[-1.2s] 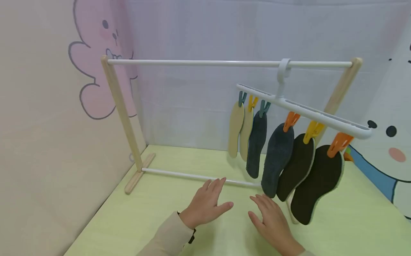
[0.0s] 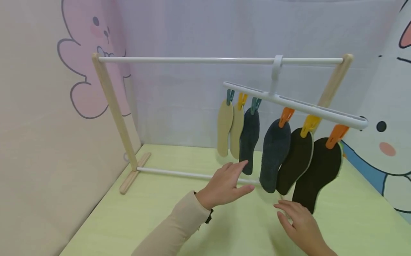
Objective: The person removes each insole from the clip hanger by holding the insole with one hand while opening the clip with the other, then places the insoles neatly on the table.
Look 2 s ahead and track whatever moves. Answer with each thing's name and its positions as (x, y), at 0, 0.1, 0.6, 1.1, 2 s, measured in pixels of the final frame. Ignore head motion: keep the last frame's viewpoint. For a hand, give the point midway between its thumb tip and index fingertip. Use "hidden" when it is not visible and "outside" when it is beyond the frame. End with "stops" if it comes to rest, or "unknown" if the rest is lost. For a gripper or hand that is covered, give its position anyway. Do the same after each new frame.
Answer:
black insole: (317, 175) (317, 175) (317, 175) (317, 175) (321, 167)
left hand: (249, 173) (251, 173) (256, 168) (263, 176) (271, 169)
right hand: (274, 209) (278, 209) (304, 205) (325, 201) (313, 188)

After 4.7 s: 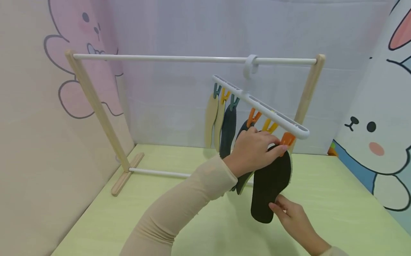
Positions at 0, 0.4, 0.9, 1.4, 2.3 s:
black insole: (270, 184) (261, 177) (248, 172) (239, 175) (245, 176)
white clip hanger with colored clips: (246, 97) (233, 96) (210, 94) (197, 95) (210, 96)
left hand: (282, 148) (271, 145) (255, 140) (246, 133) (260, 126)
right hand: (269, 205) (263, 182) (254, 167) (246, 165) (254, 169)

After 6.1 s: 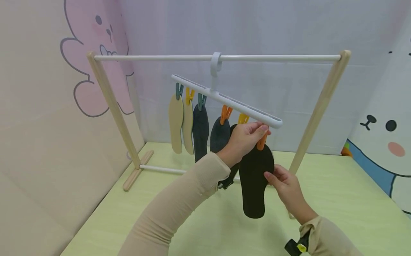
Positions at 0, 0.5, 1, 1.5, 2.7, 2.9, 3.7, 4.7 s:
black insole: (255, 180) (255, 180) (256, 181) (256, 182) (257, 183) (257, 183) (259, 185) (269, 190)
right hand: (262, 172) (262, 172) (262, 174) (262, 175) (262, 175) (262, 175) (265, 178) (276, 181)

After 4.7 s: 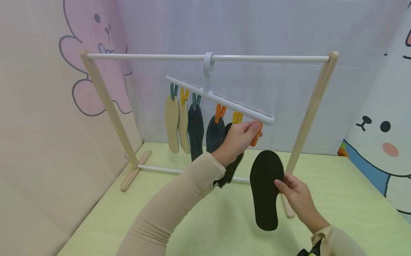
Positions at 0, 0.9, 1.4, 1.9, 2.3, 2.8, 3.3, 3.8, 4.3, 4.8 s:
black insole: (266, 189) (271, 197) (272, 202) (272, 206) (275, 207) (278, 207) (280, 208) (280, 210) (283, 210) (288, 211)
left hand: (261, 128) (259, 128) (258, 129) (257, 131) (257, 130) (257, 131) (256, 130) stops
right hand: (273, 180) (276, 185) (278, 189) (278, 192) (281, 192) (282, 193) (285, 194) (285, 197) (289, 197) (293, 199)

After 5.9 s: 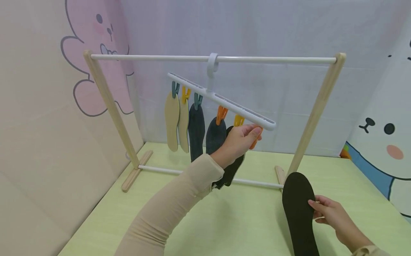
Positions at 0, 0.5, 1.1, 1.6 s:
black insole: (300, 215) (301, 216) (308, 218) (312, 219)
right hand: (305, 201) (307, 203) (314, 205) (318, 207)

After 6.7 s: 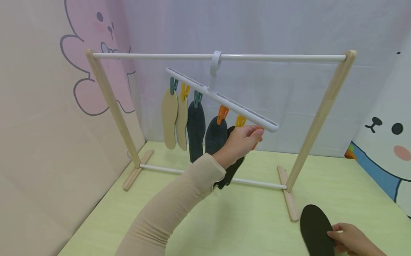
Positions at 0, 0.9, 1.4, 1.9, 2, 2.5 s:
white clip hanger with colored clips: (212, 93) (213, 95) (211, 95) (213, 95) (215, 95) (224, 96)
left hand: (263, 130) (266, 130) (265, 133) (266, 130) (268, 129) (262, 121)

